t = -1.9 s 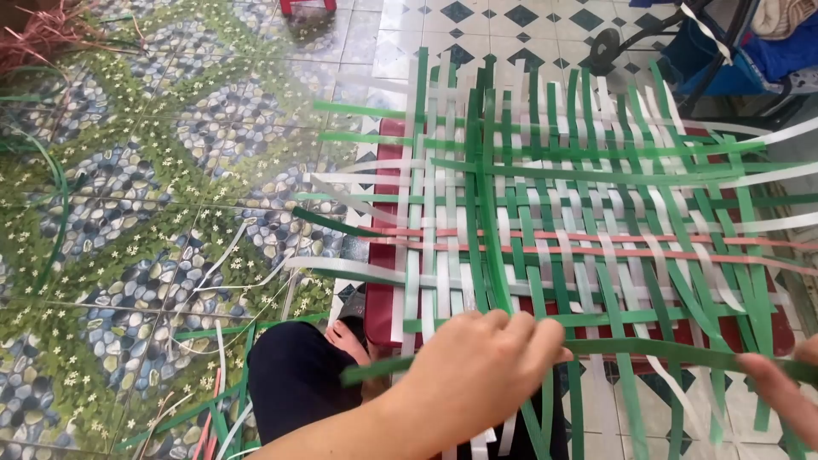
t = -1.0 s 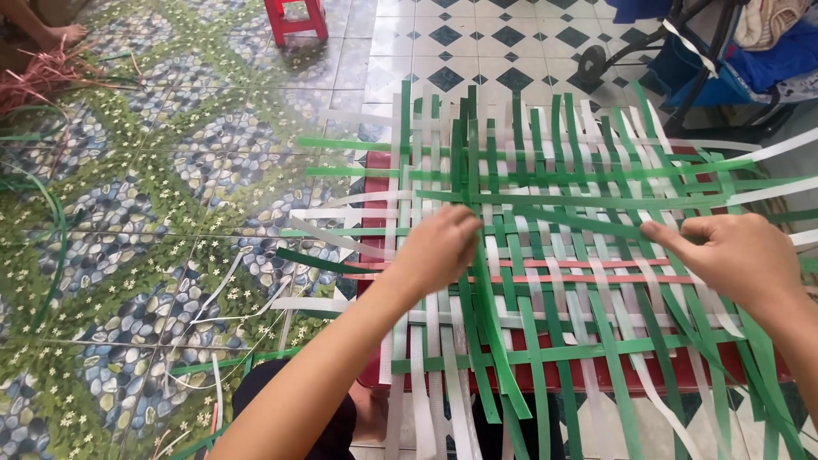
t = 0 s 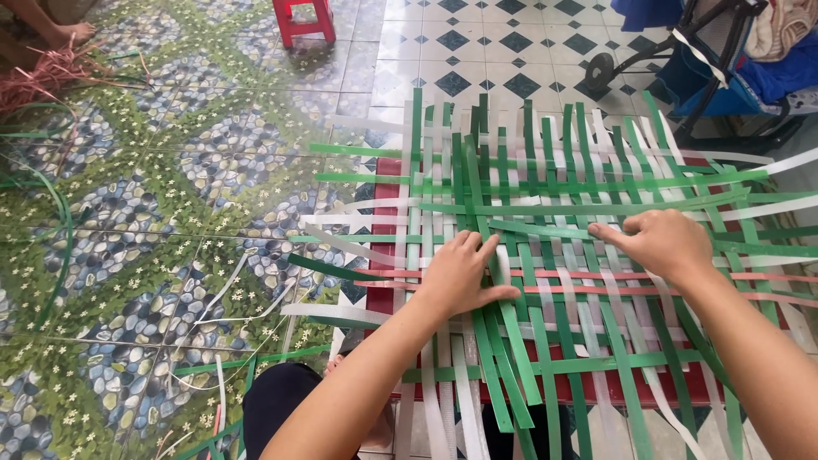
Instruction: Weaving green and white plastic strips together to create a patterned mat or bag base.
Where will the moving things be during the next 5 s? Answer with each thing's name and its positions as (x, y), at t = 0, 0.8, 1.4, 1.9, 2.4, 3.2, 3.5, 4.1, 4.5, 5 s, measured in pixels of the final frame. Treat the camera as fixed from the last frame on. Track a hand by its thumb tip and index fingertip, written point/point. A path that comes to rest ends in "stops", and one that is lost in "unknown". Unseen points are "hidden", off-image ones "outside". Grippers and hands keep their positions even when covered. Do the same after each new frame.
dark green plastic strip: (652, 239) (642, 238) (640, 253) (646, 231) (636, 239) (625, 244) (622, 245) (624, 250) stops
left hand: (521, 298)/(496, 236) (494, 276)/(498, 251) (489, 273)/(506, 256) (493, 273)/(515, 256) (494, 272)/(509, 257) (489, 269)/(508, 253) (494, 273)/(502, 255) (469, 255)/(472, 237) (477, 249)/(447, 230) (456, 245)/(459, 241)
right hand: (590, 227)/(641, 257) (594, 223)/(649, 244) (586, 246)/(612, 263) (596, 222)/(655, 242) (585, 229)/(641, 245) (563, 227)/(614, 249) (559, 230)/(608, 249) stops

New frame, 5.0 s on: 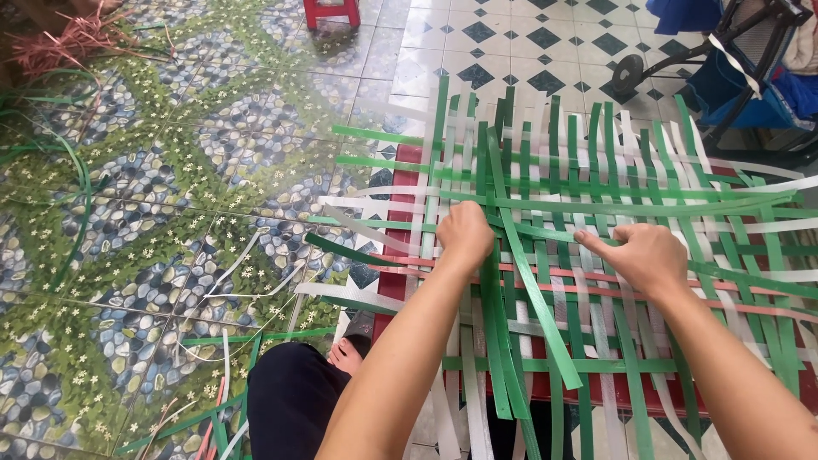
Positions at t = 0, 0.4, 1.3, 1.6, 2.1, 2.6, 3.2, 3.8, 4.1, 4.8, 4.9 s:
dark green plastic strip: (649, 258) (651, 258) (649, 260) (652, 256) (654, 251) (649, 256) (642, 260) (638, 256) (634, 250) (627, 229) (628, 227)
light green plastic strip: (523, 262) (520, 260) (518, 253) (516, 255) (519, 255) (493, 250) (514, 267) (512, 270) stops
left hand: (474, 236)/(478, 232) (492, 237)/(478, 227) (491, 225)/(475, 227) (486, 220)/(472, 223) (482, 219)/(480, 225) (472, 237)/(475, 236) (517, 266)/(507, 233) (520, 274)/(515, 241) (519, 276)/(517, 242) stops
right hand: (578, 233)/(632, 256) (580, 234)/(633, 257) (584, 237)/(639, 262) (585, 234)/(641, 257) (585, 232)/(642, 256) (571, 237)/(628, 258) (568, 240)/(622, 263) (560, 232)/(605, 261) (548, 229)/(593, 254) (516, 223)/(549, 230) (517, 223)/(546, 229)

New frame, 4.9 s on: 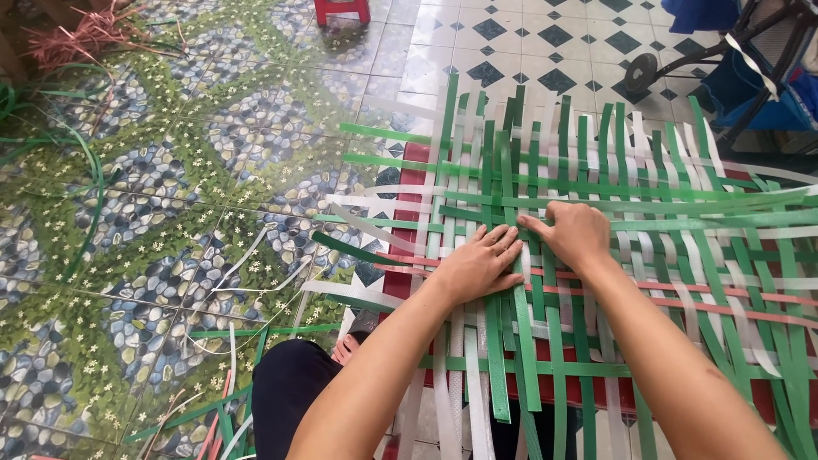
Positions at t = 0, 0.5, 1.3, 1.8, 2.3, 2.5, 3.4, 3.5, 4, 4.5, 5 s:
dark green plastic strip: (633, 226) (631, 233) (625, 241) (625, 215) (627, 225) (625, 216) (630, 210) stops
green plastic strip: (626, 207) (625, 211) (616, 194) (617, 204) (616, 206) (615, 206) (621, 193) stops
bright green plastic strip: (629, 192) (629, 192) (622, 189) (619, 177) (621, 174) (619, 174) (624, 166) (622, 169) (621, 184) stops
light green plastic strip: (516, 275) (516, 275) (516, 267) (522, 264) (524, 263) (522, 261) (521, 258) (520, 258) (516, 260) (515, 258) (507, 263)
left hand: (523, 278)/(523, 244) (523, 278)/(521, 242) (485, 238)/(498, 212) (473, 221)/(484, 203) (472, 215)/(485, 200) (475, 214)/(485, 201) (498, 221)/(485, 185) (496, 222)/(484, 182) (489, 221)/(484, 182) (493, 227)/(483, 184) (494, 231)/(479, 184)
right hand: (521, 221)/(550, 227) (523, 236)/(524, 193) (530, 216)/(519, 203) (530, 204)/(521, 195) (519, 221)/(518, 196) (518, 217)/(518, 195) (518, 213)/(521, 174) (517, 215)/(521, 177) (518, 219)/(513, 183) (515, 230)/(510, 192) (503, 246)/(503, 188)

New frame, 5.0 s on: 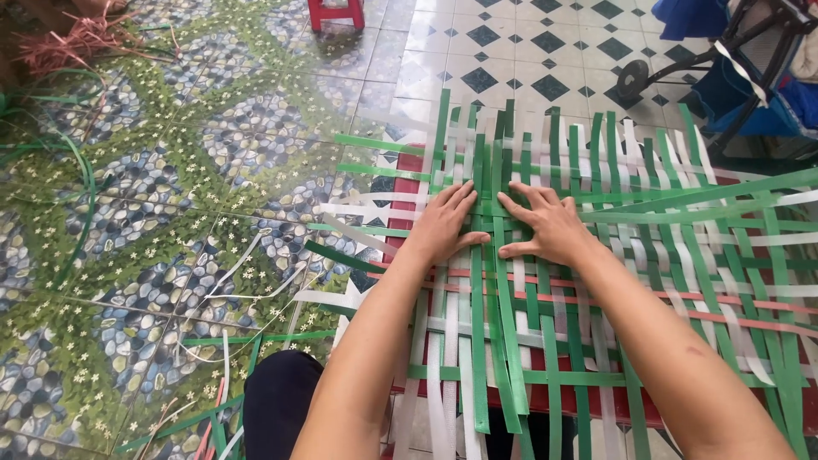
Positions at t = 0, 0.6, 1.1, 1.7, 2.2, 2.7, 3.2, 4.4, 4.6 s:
dark green plastic strip: (621, 218) (624, 223) (623, 232) (627, 224) (625, 267) (622, 272) (624, 274) (635, 292) (632, 288)
green plastic strip: (613, 211) (617, 210) (613, 211) (617, 219) (615, 231) (611, 230) (612, 231) (621, 257) (617, 252)
bright green plastic strip: (616, 197) (617, 199) (613, 195) (610, 182) (607, 192) (605, 189) (604, 185) (588, 196) (610, 194)
light green plastic strip: (502, 275) (498, 269) (500, 277) (499, 279) (489, 283) (493, 286) (509, 290) (521, 282) (512, 280)
green plastic strip: (477, 289) (477, 286) hidden hidden hidden hidden (488, 302) stops
left hand: (489, 242)/(475, 194) (487, 229)/(476, 191) (510, 242)/(508, 223) (507, 239)/(514, 231) (505, 254)/(514, 244) (496, 265)/(498, 222) (511, 268)/(508, 216) (454, 243)/(468, 217) (481, 237)/(471, 216)
right hand: (498, 257)/(498, 198) (498, 232)/(501, 194) (544, 234)/(540, 225) (557, 238)/(552, 222) (557, 249)/(564, 227) (536, 255)/(530, 230) (533, 257)/(527, 228) (537, 253)/(526, 220) (544, 231)/(533, 201)

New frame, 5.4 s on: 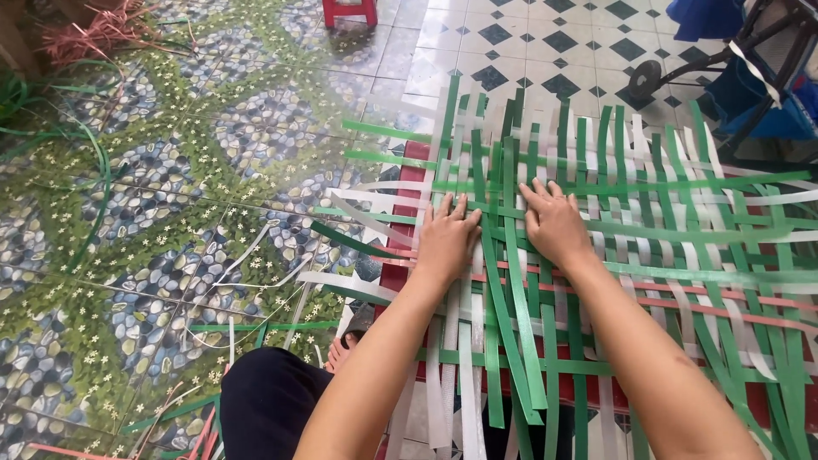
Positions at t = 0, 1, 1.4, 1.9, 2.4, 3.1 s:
dark green plastic strip: (624, 268) (621, 232) (626, 228) (625, 224) (630, 228) (632, 255)
green plastic strip: (611, 229) (612, 223) (618, 221) (617, 221) (622, 226) (623, 244)
left hand: (479, 229)/(480, 215) (483, 227)/(473, 218) (503, 241)/(500, 214) (492, 229)/(498, 215) (489, 236)/(492, 206) (501, 219)/(498, 183)
right hand: (531, 211)/(519, 187) (521, 218)/(513, 195) (515, 226)/(509, 197) (525, 245)/(511, 204) (511, 254)/(510, 206) (717, 248)/(680, 220)

